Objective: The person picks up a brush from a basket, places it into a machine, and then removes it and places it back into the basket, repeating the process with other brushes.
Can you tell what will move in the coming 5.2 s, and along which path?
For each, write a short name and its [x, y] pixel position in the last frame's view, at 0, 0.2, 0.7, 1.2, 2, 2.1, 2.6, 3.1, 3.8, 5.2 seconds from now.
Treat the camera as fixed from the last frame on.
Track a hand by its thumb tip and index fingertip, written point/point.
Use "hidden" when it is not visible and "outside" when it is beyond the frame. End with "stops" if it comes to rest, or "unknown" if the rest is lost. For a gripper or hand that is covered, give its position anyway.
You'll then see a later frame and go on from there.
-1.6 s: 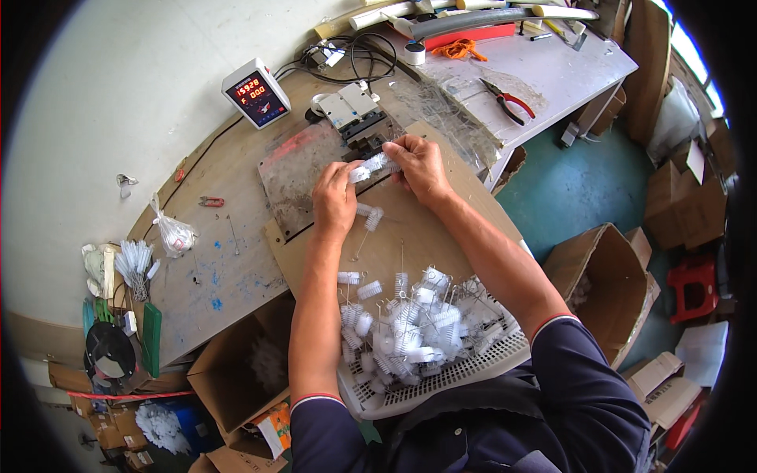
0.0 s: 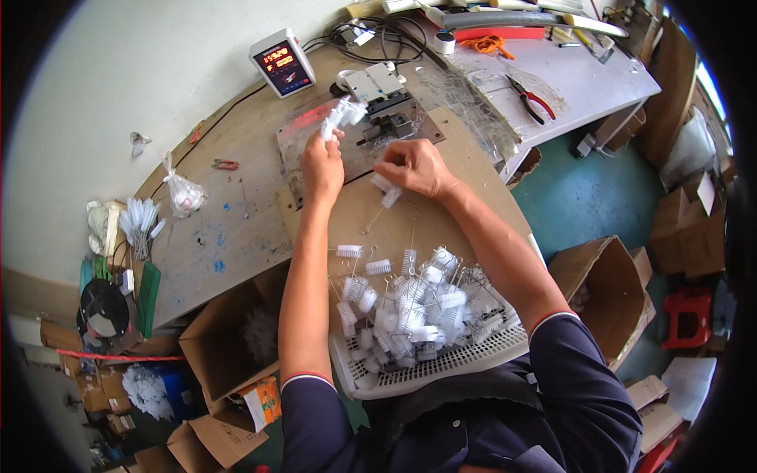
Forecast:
bunch of white brushes: [342, 116] [280, 135] [206, 315] hidden hidden hidden hidden hidden hidden hidden
small white wire brush: [381, 182] [375, 184] [365, 187] [380, 184] [398, 167] [389, 168] [388, 154] [380, 134] [382, 126] [383, 119]
small white wire brush: [349, 251] [349, 251] [349, 251] [308, 249] hidden hidden hidden hidden hidden hidden
left hand: [333, 140]/[339, 135] [289, 154]/[298, 152] [231, 315]/[227, 313] [309, 259]/[302, 252] [385, 194]/[377, 194] [378, 188]/[373, 190] [365, 178]/[361, 175] [356, 156]/[355, 154] [361, 146]/[359, 145] [354, 138]/[348, 138]
right hand: [380, 160]/[391, 160] [380, 186]/[392, 175] [373, 172]/[382, 168] [382, 168]/[391, 165] [392, 133]/[394, 155] [390, 140]/[391, 155] [390, 142]/[390, 149] [417, 119]/[411, 126] [410, 125]/[407, 129] [412, 128]/[412, 119]

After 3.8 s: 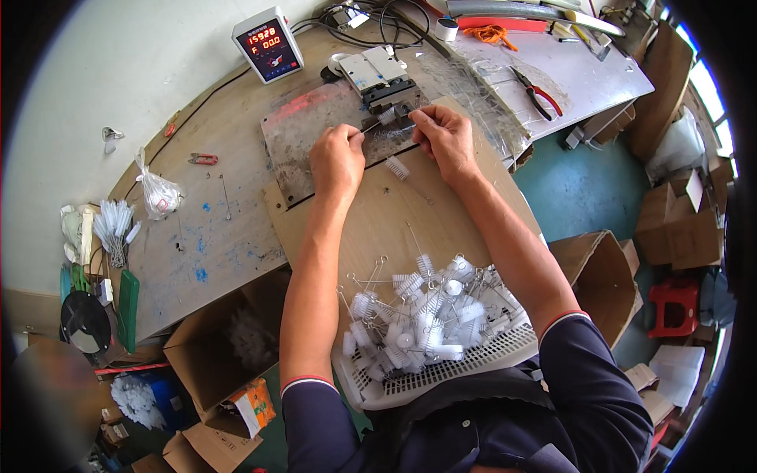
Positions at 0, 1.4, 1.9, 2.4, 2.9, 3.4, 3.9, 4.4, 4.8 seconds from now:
small white wire brush: [387, 116] [389, 108] [397, 121] [392, 134] [336, 110] [334, 109] [341, 116] [346, 116] [369, 118]
small white wire brush: [397, 168] [397, 168] [397, 168] [397, 168] [388, 158] [395, 125] [394, 123] [391, 120] [389, 118]
left hand: [358, 136]/[356, 135] [353, 128]/[346, 128] [363, 134]/[356, 133] [376, 138]/[375, 131] [333, 129]/[327, 117] [332, 128]/[326, 112] [345, 124]/[333, 110] [348, 124]/[339, 121] [366, 125]/[362, 117]
right hand: [414, 115]/[410, 120] [416, 119]/[416, 109] [406, 126]/[405, 115] [399, 132]/[399, 130] [403, 170]/[416, 166] [406, 144]/[411, 144] [405, 139]/[412, 139] [400, 131]/[410, 137] [394, 142]/[404, 144]

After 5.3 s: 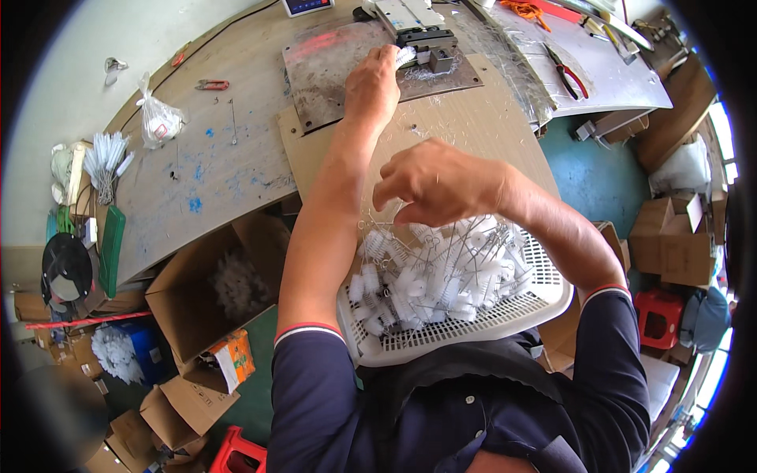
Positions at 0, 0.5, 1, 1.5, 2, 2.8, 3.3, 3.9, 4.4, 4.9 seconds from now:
small white wire brush: [405, 56] [408, 60] [384, 56] [375, 55] [385, 57] [407, 68] [389, 81] [405, 92] [386, 77] [396, 73]
small white wire brush: [422, 56] [424, 56] [400, 37] [392, 35] [405, 42] [424, 57] [410, 67] [427, 79] [402, 63] [410, 60]
small white wire brush: hidden [425, 120] [432, 75] [425, 65] [429, 62] [435, 58] [422, 72] [441, 80] [414, 62] [418, 60]
left hand: [388, 68]/[393, 53] [392, 69]/[398, 57] [379, 68]/[378, 55] [372, 63]/[369, 49] [378, 68]/[377, 55] [400, 76]/[397, 66] [392, 81]/[386, 74] [398, 96]/[402, 83] [379, 84]/[378, 75] [385, 82]/[386, 70]
right hand: [404, 213]/[397, 204] [451, 137]/[465, 136] [444, 96]/[451, 105] [436, 84]/[440, 93] [429, 79]/[438, 89] [437, 107]/[446, 108] [453, 87]/[453, 81] [458, 81]/[455, 89] [454, 85]/[451, 90] [453, 84]/[451, 88]

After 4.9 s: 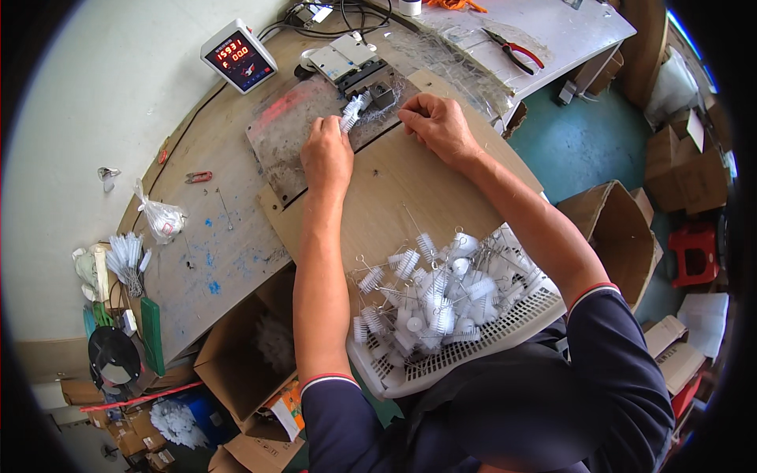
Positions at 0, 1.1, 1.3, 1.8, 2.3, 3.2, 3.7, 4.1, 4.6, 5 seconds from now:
small white wire brush: [364, 101] hidden hidden [378, 114] [371, 110] [361, 101] [364, 101] [362, 101] hidden hidden

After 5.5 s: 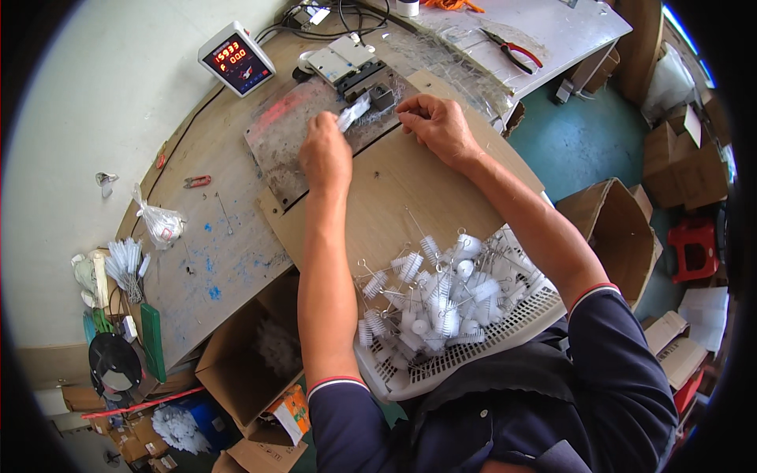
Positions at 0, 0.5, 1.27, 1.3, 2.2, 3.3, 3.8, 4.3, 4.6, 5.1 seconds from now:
small white wire brush: [348, 118] [359, 141] [380, 144] [378, 141] hidden hidden hidden hidden hidden hidden
small white wire brush: [361, 105] [378, 134] hidden hidden hidden hidden hidden hidden hidden hidden
tangled clump of white brushes: [440, 296] [440, 296] [440, 296] [440, 296] [440, 296] [447, 277] [412, 215] [403, 198] stops
small white wire brush: hidden hidden hidden hidden hidden hidden hidden [543, 125] [543, 125] [478, 109]
left hand: [329, 129]/[329, 121] [346, 133]/[349, 124] [352, 148]/[357, 138] [354, 145]/[357, 135] [272, 363]/[262, 362] [453, 312]/[427, 274] [393, 229]/[354, 190] [335, 313]/[325, 304] [349, 332]/[338, 325] [339, 239]/[316, 222]
right hand: [403, 117]/[400, 112] [399, 120]/[396, 111] [398, 122]/[391, 113] [404, 117]/[397, 107] [443, 148]/[439, 146] [481, 289]/[469, 245] [423, 176]/[419, 129] [521, 247]/[522, 234] [533, 165]/[535, 148] [476, 107]/[456, 99]

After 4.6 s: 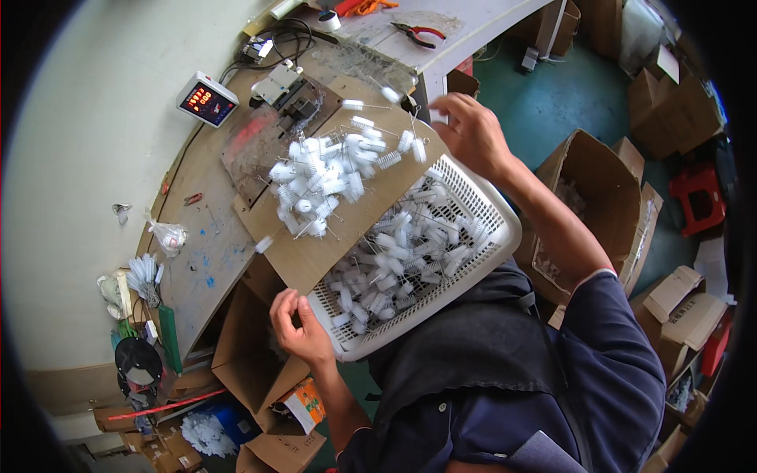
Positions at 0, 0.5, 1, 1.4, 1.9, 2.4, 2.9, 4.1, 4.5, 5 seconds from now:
tangled clump of white brushes: [322, 179] [322, 179] [322, 179] [322, 179] [322, 179] [322, 179] [337, 197] [327, 201] stops
small white wire brush: [390, 95] [381, 96] [362, 82] [343, 103] [332, 111] [330, 131] [308, 130] [289, 117] stops
left hand: [300, 297]/[292, 292] [287, 224]/[274, 214] [272, 231]/[272, 223] [276, 228]/[275, 222] [281, 225]/[279, 219] [299, 174]/[287, 156] [323, 192]/[312, 167] [264, 146]/[264, 147] [279, 139]/[272, 145] [293, 129]/[284, 133]
right hand: [434, 128]/[433, 113] [395, 93]/[377, 92] [386, 93]/[389, 89] [368, 115]/[371, 112] [363, 116]/[366, 114] [362, 133]/[367, 130] [340, 130]/[347, 128] [317, 119]/[328, 121] [315, 120]/[327, 121] [336, 154]/[335, 149]

